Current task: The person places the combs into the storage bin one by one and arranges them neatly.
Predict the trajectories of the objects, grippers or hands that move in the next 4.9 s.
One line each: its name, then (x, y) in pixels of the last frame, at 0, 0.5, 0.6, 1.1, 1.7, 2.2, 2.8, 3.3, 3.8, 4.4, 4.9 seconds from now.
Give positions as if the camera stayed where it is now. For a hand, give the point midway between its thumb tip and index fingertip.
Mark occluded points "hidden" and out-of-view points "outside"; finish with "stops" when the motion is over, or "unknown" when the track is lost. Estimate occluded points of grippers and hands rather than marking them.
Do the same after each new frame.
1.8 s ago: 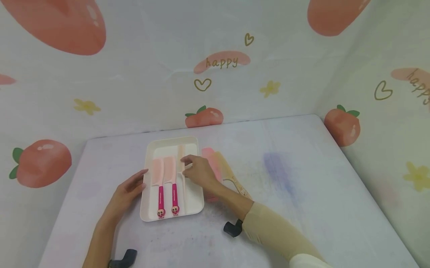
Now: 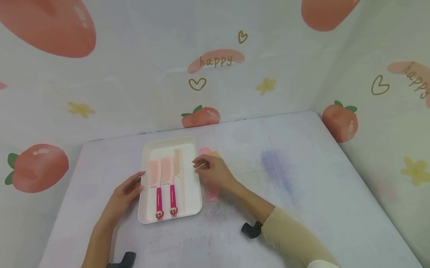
beige comb with patterned handle: (219, 157) (219, 157) (219, 157) (219, 157) (228, 175) (226, 173) (226, 172) (227, 172) (226, 173) (221, 172) (208, 170)
right hand: (192, 167) (210, 162) (213, 163) (224, 165) (228, 172) (227, 173) (228, 173) (227, 173) (223, 172) (216, 168) (204, 167)

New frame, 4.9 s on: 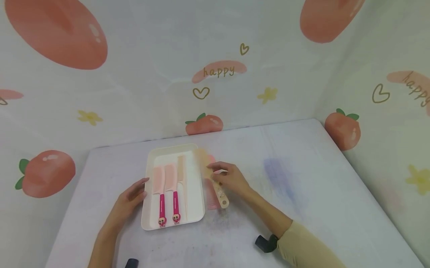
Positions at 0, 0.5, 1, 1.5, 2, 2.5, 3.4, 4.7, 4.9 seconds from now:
beige comb with patterned handle: (211, 176) (201, 177) (197, 179) (197, 180) (198, 180) stops
right hand: (207, 173) (197, 174) (192, 175) (191, 176) (193, 176) (195, 178) (206, 175) (215, 176) (212, 177)

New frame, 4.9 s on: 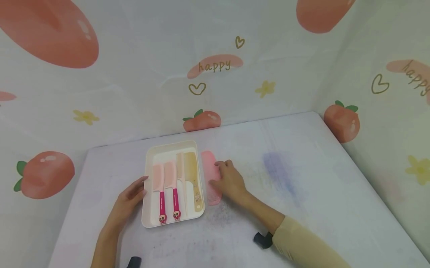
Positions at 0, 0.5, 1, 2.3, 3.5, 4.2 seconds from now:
wide pink handleless comb: (212, 177) (212, 178) (213, 177) (212, 173) (194, 174) (183, 177)
right hand: (211, 174) (211, 174) (211, 174) (212, 169) (196, 169) (185, 172)

